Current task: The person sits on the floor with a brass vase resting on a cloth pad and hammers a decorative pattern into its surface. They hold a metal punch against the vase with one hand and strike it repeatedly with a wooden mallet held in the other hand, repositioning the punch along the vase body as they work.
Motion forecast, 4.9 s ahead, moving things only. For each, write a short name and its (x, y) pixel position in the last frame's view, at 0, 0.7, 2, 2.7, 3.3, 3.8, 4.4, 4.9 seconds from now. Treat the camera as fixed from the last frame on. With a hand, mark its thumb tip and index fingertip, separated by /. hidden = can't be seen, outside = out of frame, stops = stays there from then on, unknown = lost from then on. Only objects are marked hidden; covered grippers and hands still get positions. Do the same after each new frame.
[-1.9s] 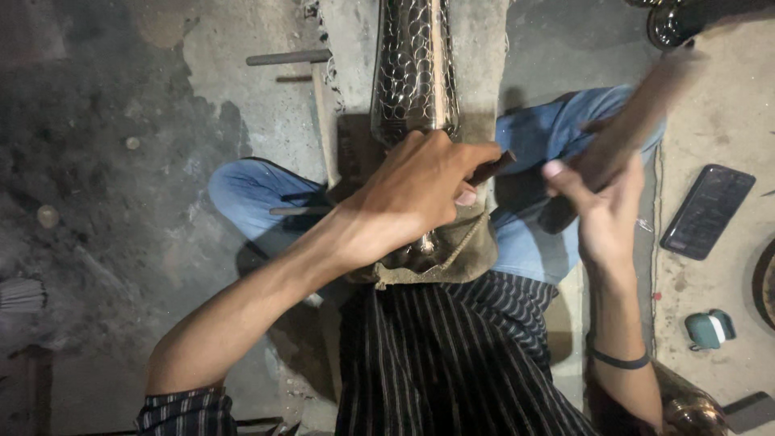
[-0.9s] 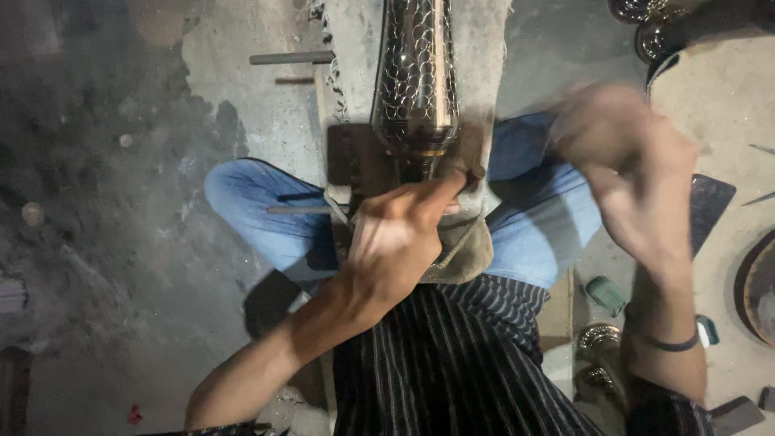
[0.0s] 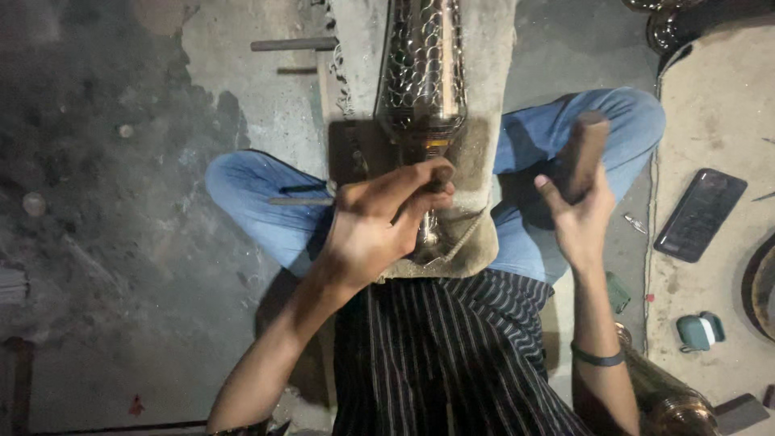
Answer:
wooden mallet stick: (579, 163) (632, 107) (664, 105) (661, 41) (587, 84) (542, 129) (687, 86) (622, 70)
metal punch: (442, 178) (467, 187) (485, 169) (446, 180) (435, 176) (452, 178) (461, 166) (444, 174)
left hand: (441, 195)/(445, 172) (435, 195)/(457, 179) (451, 176)/(488, 153) (431, 198)/(437, 167) (423, 191)/(430, 170) (434, 187)/(442, 173) (453, 176)/(460, 146) (431, 188)/(437, 172)
right hand: (540, 181)/(572, 156) (578, 147)/(603, 97) (567, 153)/(594, 131) (585, 133)/(576, 106) (588, 122)/(620, 85) (566, 141)/(567, 96) (600, 115)/(643, 66) (569, 148)/(581, 102)

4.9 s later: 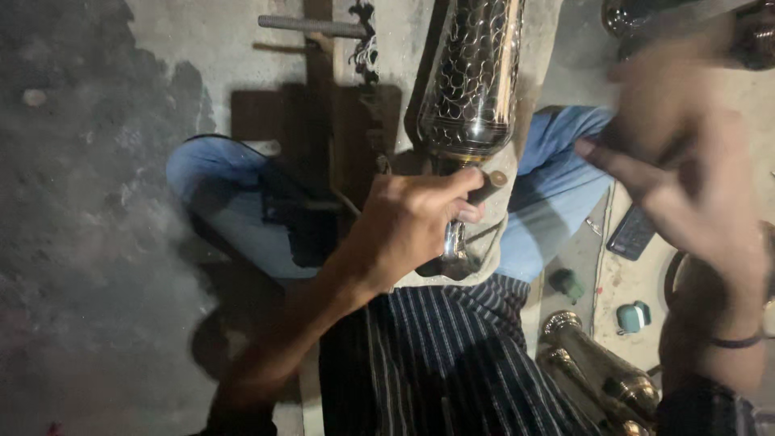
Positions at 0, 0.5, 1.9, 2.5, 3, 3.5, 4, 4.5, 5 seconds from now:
wooden mallet stick: (660, 103) (536, 155) (655, 44) (666, 55) (545, 151) (654, 106) (585, 115) (533, 155) (529, 130)
metal punch: (486, 188) (457, 200) (435, 191) (452, 193) (465, 192) (477, 183) (481, 183) (440, 201) (422, 193)
left hand: (469, 201)/(480, 186) (443, 212)/(446, 197) (444, 201)/(439, 200) (451, 204)/(453, 190) (458, 202)/(460, 198) (464, 198)/(470, 181) (467, 206)/(473, 182) (440, 200)/(444, 203) (435, 203)/(427, 198)
right hand: (597, 169)/(615, 127) (642, 175)/(576, 130) (576, 107)/(563, 40) (591, 111)/(602, 61) (635, 181)/(585, 118) (653, 166)/(660, 96) (576, 158)/(575, 80) (607, 130)/(588, 94) (605, 167)/(561, 122)

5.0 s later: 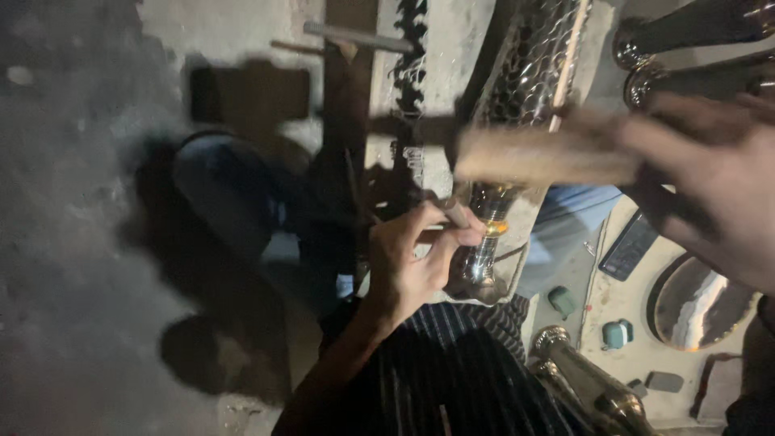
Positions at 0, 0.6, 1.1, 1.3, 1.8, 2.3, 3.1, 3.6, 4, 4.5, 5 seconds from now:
wooden mallet stick: (557, 157) (530, 151) (577, 136) (707, 92) (675, 97) (519, 173) (526, 111) (501, 149) (534, 134) (551, 113) (511, 163)
metal punch: (457, 214) (451, 216) (479, 207) (480, 208) (464, 207) (443, 207) (435, 206) (432, 203) (444, 203) stops
left hand: (468, 224)/(464, 221) (460, 222)/(457, 215) (469, 218)/(481, 217) (468, 214)/(480, 215) (464, 218)/(468, 223) (455, 215)/(453, 217) (451, 213)/(443, 213) (450, 212)/(441, 214) (453, 217)/(450, 215) (440, 210)/(447, 233) (446, 209)/(451, 220)
right hand: (630, 201)/(590, 153) (613, 161)/(594, 79) (619, 189)/(591, 105) (644, 180)/(616, 123) (621, 150)/(601, 121) (609, 178)/(561, 142) (561, 154)/(529, 86) (588, 153)/(553, 89) (624, 163)/(563, 137) (590, 111)/(596, 82) (605, 181)/(582, 130)

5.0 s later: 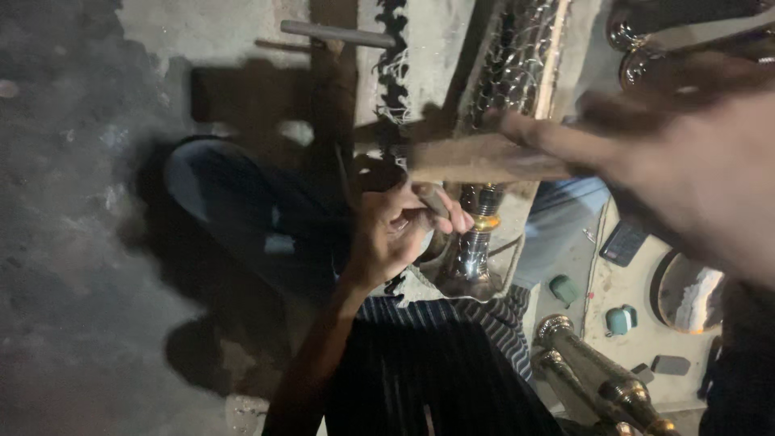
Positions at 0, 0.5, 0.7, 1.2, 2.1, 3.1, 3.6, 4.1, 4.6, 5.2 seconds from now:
wooden mallet stick: (503, 157) (515, 287) (497, 323) (459, 332) (602, 206) (576, 259) (593, 206) (584, 184) (624, 177) (592, 176)
metal punch: (436, 203) (412, 196) (429, 209) (417, 215) (537, 224) (539, 234) (582, 182) (606, 179) (603, 179) (593, 174)
brass vase with honeycomb pattern: (504, 111) (512, 120) (523, 129) (527, 134) (516, 122) stops
left hand: (440, 207)/(444, 218) (435, 208)/(428, 198) (450, 213)/(444, 201) (429, 204)/(428, 198) (510, 243)/(541, 211) (499, 226)/(556, 224) (578, 219)/(608, 181) (560, 194)/(615, 163) (556, 188)/(614, 159) (544, 185)/(598, 158)
right hand: (598, 172)/(573, 121) (499, 297)/(516, 262) (487, 298)/(507, 278) (490, 300)/(490, 273) (553, 223)/(565, 213) (555, 263)/(592, 243) (548, 209)/(560, 206) (542, 195)/(565, 174) (552, 192)/(625, 149) (554, 195)/(625, 151)

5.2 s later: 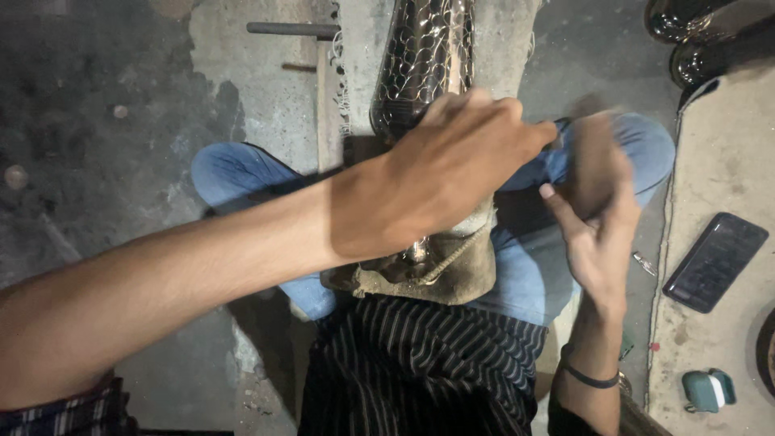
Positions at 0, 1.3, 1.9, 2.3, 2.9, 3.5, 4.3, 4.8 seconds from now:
wooden mallet stick: (596, 167) (619, 175) (600, 180) (596, 176) (707, 154) (712, 87) (656, 139) (638, 163)
metal punch: (545, 143) (539, 156) (542, 156) (550, 158) (539, 136) (443, 157) (513, 137) (522, 147)
left hand: (490, 160)/(547, 123) (499, 154)/(565, 140) (497, 150)/(558, 137) (521, 148)/(555, 132) (476, 145)/(513, 127) (432, 163)/(443, 140) (442, 137)/(508, 130) (459, 135)/(526, 127)
right hand: (552, 192)/(634, 133) (552, 194)/(584, 177) (554, 188)/(609, 156) (557, 196)/(630, 155) (620, 174)/(674, 111) (624, 135)/(612, 81) (586, 160)/(633, 124) (575, 178)/(650, 124)

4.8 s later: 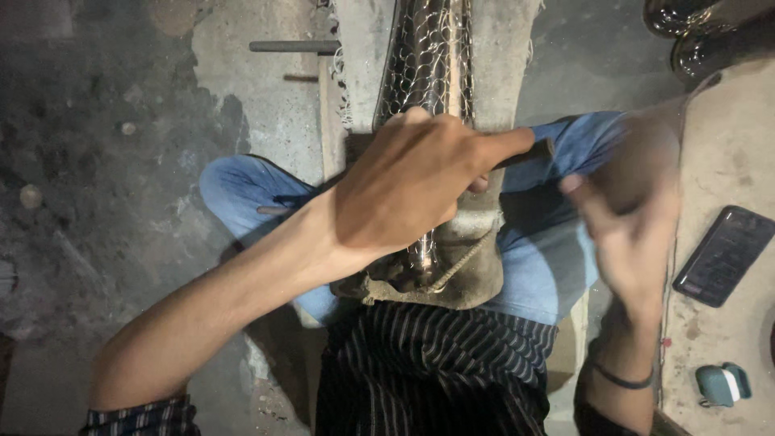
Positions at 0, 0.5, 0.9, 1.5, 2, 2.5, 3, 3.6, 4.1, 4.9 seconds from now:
wooden mallet stick: (639, 163) (576, 198) (627, 178) (614, 166) (597, 131) (581, 65) (717, 87) (634, 140) (692, 93) (635, 192)
metal punch: (523, 154) (522, 164) (524, 169) (520, 161) (486, 153) (442, 157) (339, 139) (475, 158) (498, 153) (524, 190)
left hand: (460, 144)/(526, 134) (485, 155)/(545, 147) (482, 165)/(538, 143) (474, 148)/(521, 149) (441, 159)/(475, 143) (422, 167)/(439, 153) (371, 145)/(368, 136) (445, 169)/(472, 149) (441, 165)/(483, 148) (467, 175)/(528, 168)
right hand: (578, 180)/(649, 125) (551, 213)/(586, 185) (576, 193)/(624, 167) (640, 213)/(655, 160) (596, 163)/(597, 42) (608, 103)/(605, 39) (657, 168)/(691, 126) (567, 167)/(612, 136) (638, 146)/(642, 122) (618, 206)/(653, 194)

